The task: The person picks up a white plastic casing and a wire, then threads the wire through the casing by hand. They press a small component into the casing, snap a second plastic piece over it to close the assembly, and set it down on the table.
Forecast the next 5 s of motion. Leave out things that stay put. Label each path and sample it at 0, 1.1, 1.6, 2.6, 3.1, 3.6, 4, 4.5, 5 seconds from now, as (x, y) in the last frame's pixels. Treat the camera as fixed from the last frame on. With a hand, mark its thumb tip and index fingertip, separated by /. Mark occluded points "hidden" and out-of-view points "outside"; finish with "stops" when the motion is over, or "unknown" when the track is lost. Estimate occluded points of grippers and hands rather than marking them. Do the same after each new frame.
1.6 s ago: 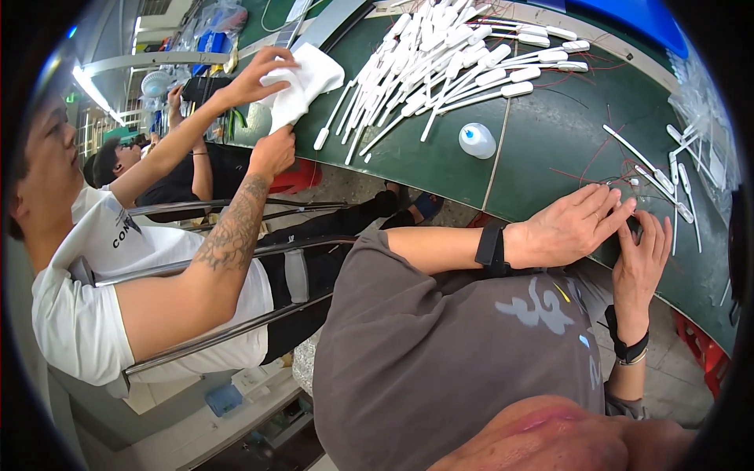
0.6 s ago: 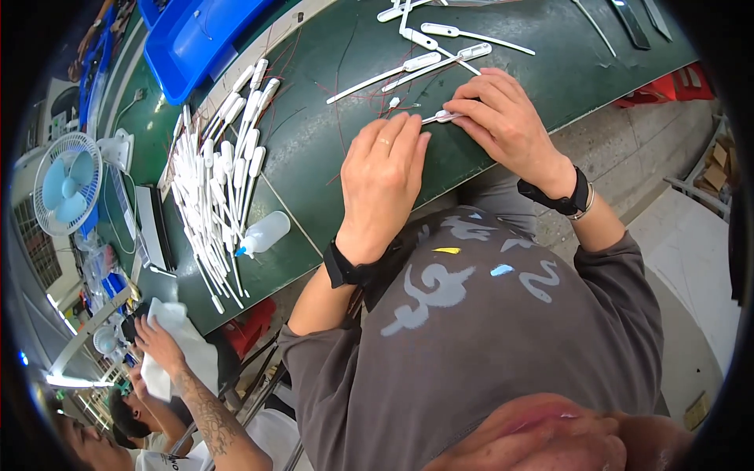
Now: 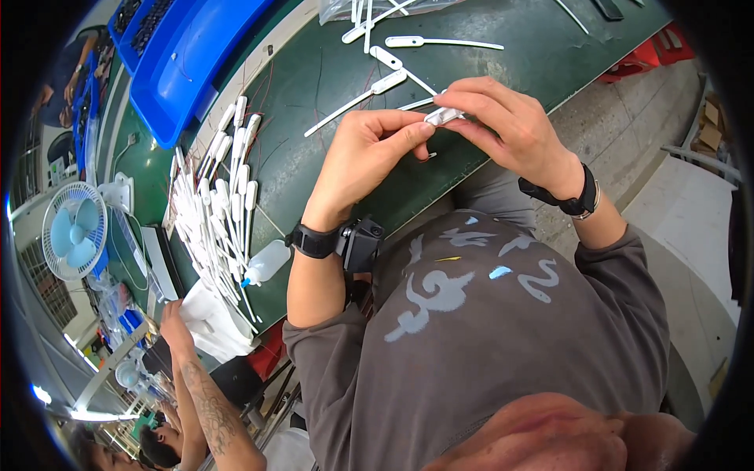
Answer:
white plastic casing with long stem: (438, 118) (427, 109) (425, 112) (420, 123) (406, 131) (410, 137) (418, 141) (413, 135) (409, 133)
left hand: (429, 126)/(434, 129) (422, 122)/(434, 124) (419, 126)/(421, 125) (426, 127)/(426, 106) (425, 132)/(419, 118) (429, 139)/(426, 134) (436, 141)/(431, 138) (434, 132)/(433, 132) (430, 131)/(430, 131)
right hand: (459, 124)/(450, 106) (460, 113)/(457, 103) (459, 108)/(465, 102) (439, 123)/(442, 128) (447, 126)/(449, 126) (451, 122)/(450, 117) (452, 126)/(452, 122) (452, 121)/(448, 117) (449, 122)/(440, 115)

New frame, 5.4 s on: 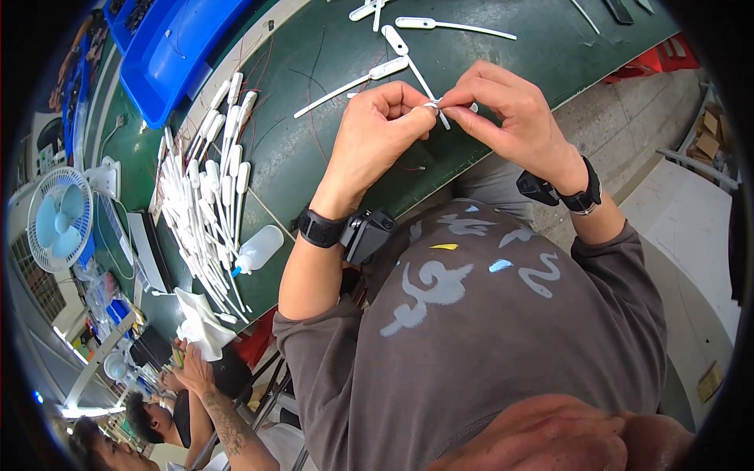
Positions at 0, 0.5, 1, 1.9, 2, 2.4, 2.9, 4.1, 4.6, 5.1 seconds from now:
white plastic casing with long stem: (422, 108) (417, 115) (446, 109) (537, 20) (538, 19) (563, 26) outside outside outside (416, 47)
white plastic cover piece: hidden hidden hidden hidden hidden hidden hidden (356, 4) (391, 3) (413, 62)
thin red wire: hidden hidden hidden (481, 10) (484, 6) (509, 7) hidden hidden hidden hidden
left hand: (430, 113)/(431, 118) (435, 117)/(429, 121) (438, 103)/(436, 115) (444, 107)/(444, 98) (452, 106)/(453, 101) (426, 33)/(427, 32) (389, 8)/(385, 7) (405, 36)/(397, 26) (436, 62)/(430, 52) (388, 85)/(384, 43)
right hand: (459, 109)/(450, 103) (452, 111)/(447, 109) (460, 106)/(462, 110) (573, 43)/(561, 39) (577, 42)/(566, 38) (594, 52)/(581, 43) (587, 16)/(568, 5) outside (497, 6)/(469, 2) (444, 48)/(439, 50)

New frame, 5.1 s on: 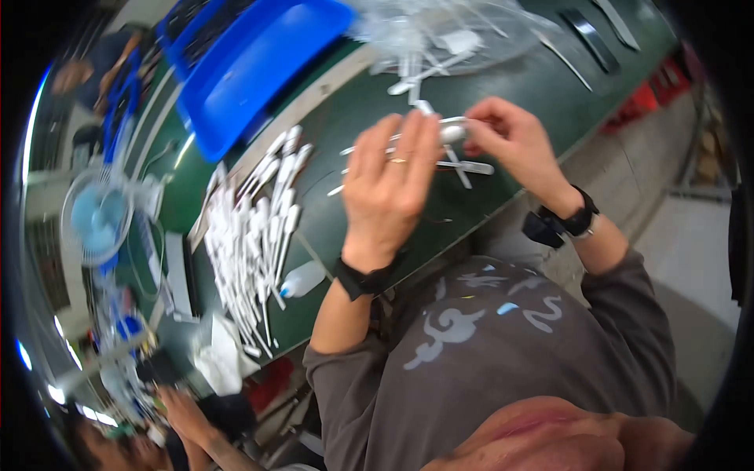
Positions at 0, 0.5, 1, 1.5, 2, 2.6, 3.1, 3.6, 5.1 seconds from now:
white plastic casing with long stem: (451, 121) (459, 153) (461, 157) (466, 163) (475, 167) (465, 171) (449, 172) (461, 186) (462, 186)
white plastic cover piece: (451, 134) (463, 149) (464, 153) (471, 159) (480, 161) (470, 165) (446, 154) (465, 167) (470, 181)
thin red wire: hidden hidden hidden (496, 159) (500, 163) (484, 127) (469, 98) (497, 106) (519, 174)
left hand: (431, 151)/(432, 118) (447, 163)/(452, 134) (447, 168)/(451, 137) (451, 166)/(452, 141) (452, 166)/(461, 143) (459, 182)/(460, 159) (433, 151)/(457, 158) (449, 159)/(474, 172) (468, 195)/(464, 182)
right hand: (472, 122)/(468, 124) (478, 150)/(475, 150) (481, 155)/(478, 155) (480, 170)/(477, 160) (482, 177)/(479, 160) (482, 177)/(477, 164) (480, 152)/(459, 144) (481, 159)/(458, 151) (522, 139)/(510, 131)

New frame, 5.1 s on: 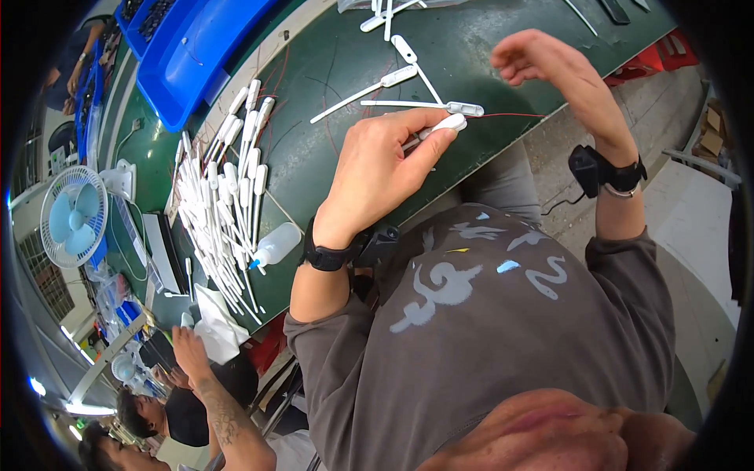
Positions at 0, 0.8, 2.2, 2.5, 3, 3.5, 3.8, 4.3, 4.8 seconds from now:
white plastic casing with long stem: (441, 128) (448, 94) (450, 102) (454, 103) (449, 99) (449, 107) (447, 109) (446, 118) (445, 121)
white plastic cover piece: (450, 122) (463, 96) (463, 105) (467, 106) (464, 102) (463, 108) (460, 109) (460, 119) (459, 120)
thin red wire: (509, 114) hidden (497, 156) (499, 160) stops
left hand: (448, 138)/(443, 123) (406, 103)/(386, 71) (340, 69)/(353, 67) (355, 84)/(365, 70) (393, 99)/(401, 79) (398, 106)/(394, 97) (385, 101)/(384, 99) (381, 95)/(385, 98) (385, 84)/(382, 85)
right hand: (511, 74)/(495, 65) (477, 87)/(455, 89) (476, 98)/(452, 107) (480, 97)/(456, 106) (481, 95)/(457, 105) (477, 102)/(451, 107) (474, 105)/(450, 109) (473, 114)/(450, 119) (471, 116)/(451, 123)

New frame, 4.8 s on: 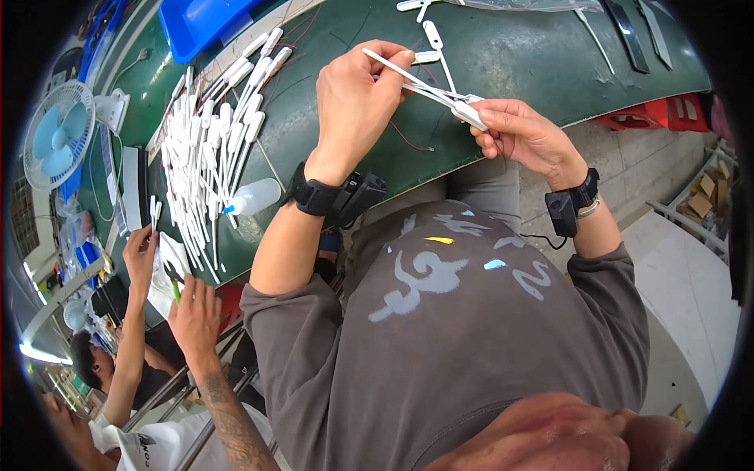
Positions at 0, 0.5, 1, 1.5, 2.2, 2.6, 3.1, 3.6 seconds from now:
white plastic casing with long stem: (456, 110) (453, 109) (453, 114) (454, 115) (452, 134) (449, 143) (453, 133) (451, 131)
white plastic cover piece: (469, 113) (463, 114) (463, 119) (463, 120) (465, 132) (462, 141) (463, 130) (460, 127)
left hand: (409, 60)/(403, 61) (407, 58)/(414, 55) (418, 57)/(419, 49) (386, 77)/(390, 27) (427, 129)/(436, 117) (424, 132)/(425, 125) (439, 142)/(443, 128) (441, 140)/(442, 124)
right hand: (481, 111)/(459, 114) (474, 114)/(454, 117) (473, 121)/(461, 129) (474, 123)/(463, 127) (478, 140)/(468, 132) (475, 145)/(466, 140) (468, 140)/(461, 122) (468, 136)/(473, 120)

